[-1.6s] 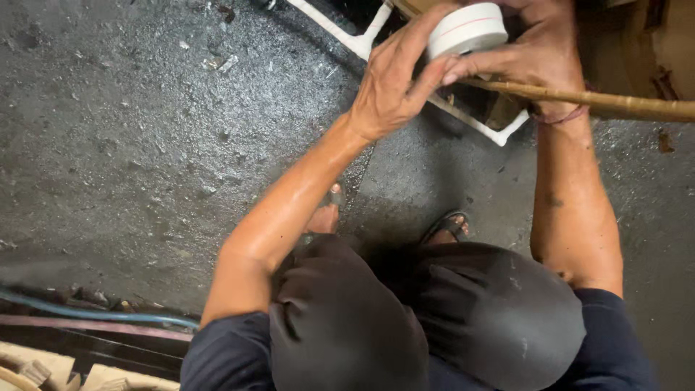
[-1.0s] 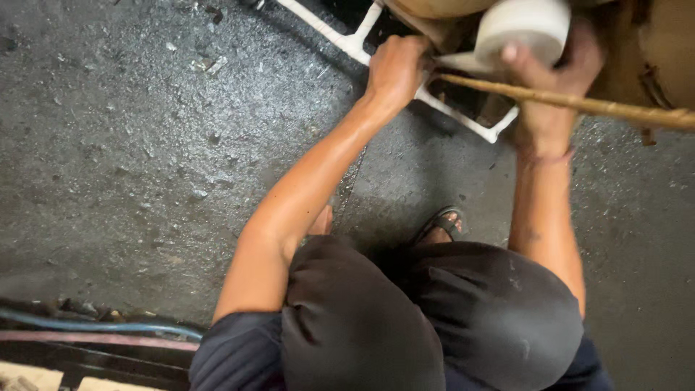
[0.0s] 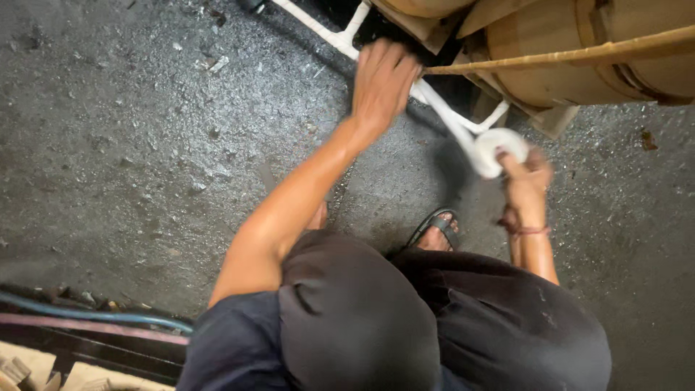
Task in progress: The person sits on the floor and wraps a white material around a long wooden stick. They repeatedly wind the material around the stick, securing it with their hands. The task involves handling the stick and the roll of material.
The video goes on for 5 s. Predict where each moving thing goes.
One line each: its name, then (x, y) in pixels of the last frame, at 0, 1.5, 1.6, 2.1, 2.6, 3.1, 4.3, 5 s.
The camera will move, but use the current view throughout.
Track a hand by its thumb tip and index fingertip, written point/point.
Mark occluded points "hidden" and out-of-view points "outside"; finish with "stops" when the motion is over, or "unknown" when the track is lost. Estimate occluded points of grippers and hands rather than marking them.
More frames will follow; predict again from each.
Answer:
roll of white tape: (500, 152) (382, 62) (368, 86) (358, 97) (401, 25) (430, 33) (442, 83) (438, 130)
left hand: (420, 75)/(411, 73) (387, 55)/(374, 35) (377, 70)/(367, 50) (370, 79)/(360, 60) (407, 13)/(399, 1) (437, 28)/(425, 23) (468, 82)/(465, 67) (445, 116)/(436, 115)
right hand: (500, 151)/(508, 139) (454, 47)/(451, 43) (464, 48)/(470, 45) (382, 98)/(394, 67) (411, 93)/(426, 75) (415, 73)/(435, 46) (451, 84)/(438, 80) (438, 134)/(427, 118)

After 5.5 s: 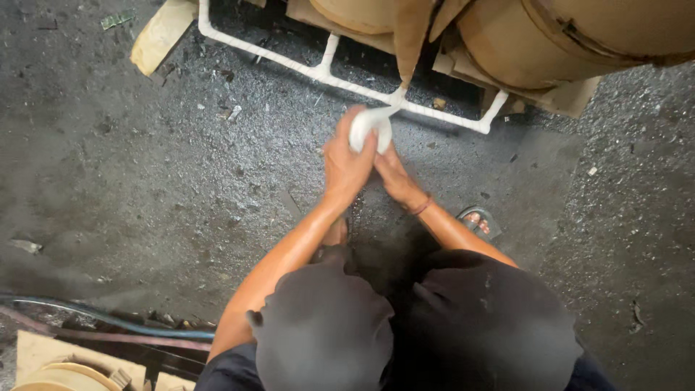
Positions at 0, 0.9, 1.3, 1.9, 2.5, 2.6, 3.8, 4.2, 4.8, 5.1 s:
roll of white tape: (370, 133) (421, 45) (439, 79) (447, 77) (433, 138) (429, 140) (382, 68) (409, 57) (454, 119) (449, 128)
left hand: (375, 128)/(366, 106) (390, 37)/(389, 21) (397, 80)/(396, 79) (390, 76)/(387, 80) (416, 114)/(429, 130) (426, 114)/(436, 130) (389, 71)/(376, 55) (416, 60)/(410, 42) (424, 103)/(428, 100) (435, 96)/(447, 103)
right hand: (373, 151)/(375, 122) (412, 67)/(431, 32) (426, 86)/(458, 69) (431, 85)/(466, 69) (429, 141)/(437, 121) (423, 144)/(431, 124) (430, 82)/(435, 81) (417, 64)/(422, 26) (446, 116)/(470, 98) (441, 128)/(452, 113)

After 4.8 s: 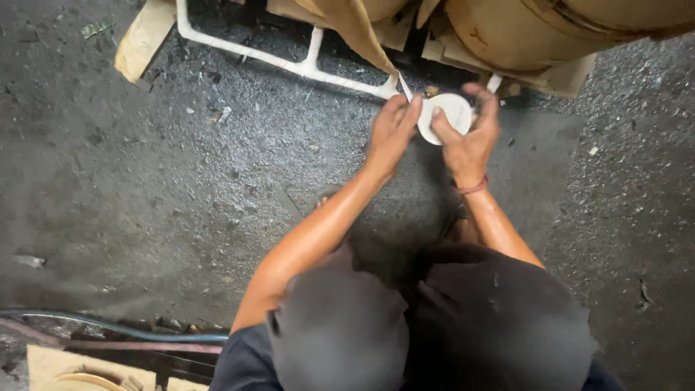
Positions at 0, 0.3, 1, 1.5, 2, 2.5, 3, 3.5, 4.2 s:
roll of white tape: (445, 118) (442, 127) (366, 64) (412, 46) (436, 107) (352, 77) (443, 88) (353, 98) (425, 128)
left hand: (415, 104)/(419, 100) (426, 95)/(439, 101) (373, 54)/(347, 44) (380, 75)/(369, 62) (417, 98)/(429, 103) (362, 73)/(345, 66) (384, 100)/(391, 98) (359, 95)/(345, 89) (415, 108)/(423, 97)
right hand: (437, 116)/(460, 95) (434, 128)/(445, 111) (412, 71)/(422, 52) (408, 65)/(438, 36) (418, 124)/(442, 95) (400, 83)/(412, 60) (418, 104)/(454, 66) (407, 95)/(417, 76) (412, 140)/(445, 106)

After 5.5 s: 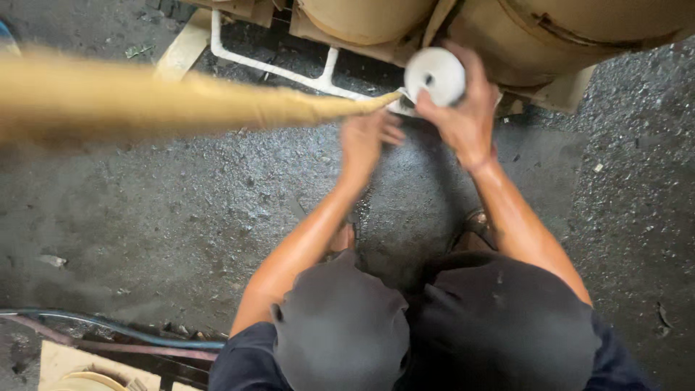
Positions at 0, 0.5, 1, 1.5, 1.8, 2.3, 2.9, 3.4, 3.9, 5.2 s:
roll of white tape: (434, 77) (362, 90) (429, 127) (382, 50) (439, 116) (441, 121) (458, 128) (339, 127) (453, 78) (365, 69)
long brown paper-wrapped stick: (201, 105) (201, 105) (201, 105) (201, 105) (201, 105) (201, 105) (404, 70) (483, 19) stops
left hand: (378, 100)/(381, 95) (367, 84)/(358, 77) (415, 124)/(425, 120) (363, 34)/(359, 50) (422, 112)/(434, 99) (444, 101)/(455, 105) (440, 101)/(457, 102) (347, 121)/(342, 110) (399, 98)/(408, 97) (385, 63)/(361, 40)
right hand: (416, 95)/(442, 51) (389, 92)/(404, 54) (418, 144)/(443, 110) (376, 79)/(389, 32) (422, 128)/(460, 85) (365, 168)/(365, 168) (413, 78)/(398, 56) (412, 98)/(419, 105) (436, 91)/(460, 45) (412, 46)/(419, 25)

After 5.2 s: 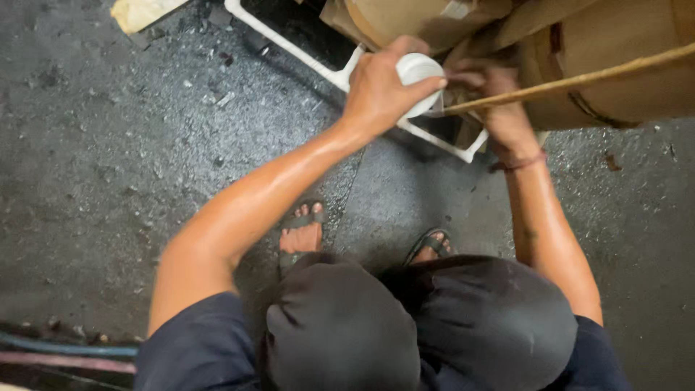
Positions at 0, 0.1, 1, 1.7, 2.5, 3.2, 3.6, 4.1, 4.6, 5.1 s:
roll of white tape: (419, 84) (434, 82) (409, 83) (482, 154) (443, 147) (506, 164) (432, 131) (518, 148) (502, 174) (441, 110)
long brown paper-wrapped stick: (576, 81) (576, 81) (576, 81) (576, 81) (576, 81) (576, 81) (576, 81) (576, 81) (659, 136) (674, 133)
left hand: (443, 86)/(424, 57) (454, 66)/(433, 46) (443, 78)/(426, 56) (488, 135)/(493, 128) (461, 148)/(456, 140) (484, 162)/(482, 166) (458, 130)/(434, 119) (495, 164)/(491, 144) (502, 138)/(509, 131) (466, 113)/(451, 81)
right hand: (476, 83)/(465, 65) (438, 93)/(439, 62) (462, 95)/(462, 70) (482, 164)/(508, 140) (513, 121)/(505, 114) (496, 169)/(522, 137) (493, 118)/(496, 97) (504, 156)/(536, 117) (529, 97)/(523, 142) (546, 127)/(500, 88)

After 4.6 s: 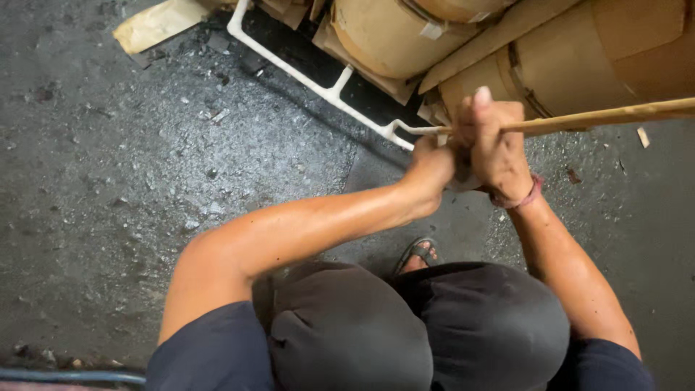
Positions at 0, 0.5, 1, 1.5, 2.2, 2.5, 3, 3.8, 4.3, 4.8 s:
roll of white tape: (465, 176) (407, 112) (479, 166) (447, 106) (475, 175) (458, 188) (442, 127) (454, 178) (548, 124) (484, 216)
long brown paper-wrapped stick: (576, 119) (583, 112) (583, 112) (583, 112) (583, 112) (563, 121) (604, 110) (604, 110) (604, 110) (658, 151)
left hand: (462, 143)/(468, 138) (428, 113)/(415, 89) (474, 168)/(471, 166) (459, 90)/(442, 74) (467, 164)/(466, 151) (470, 151)/(476, 147) (474, 113)/(441, 94) (461, 170)/(456, 163) (486, 136)/(470, 148) (490, 195)/(494, 181)
right hand: (475, 92)/(476, 134) (491, 117)/(455, 93) (480, 172)/(499, 138) (442, 122)/(448, 81) (459, 174)/(493, 149) (472, 127)/(485, 151) (475, 136)/(455, 104) (513, 136)/(485, 145) (520, 139)/(546, 99) (496, 150)/(497, 167)

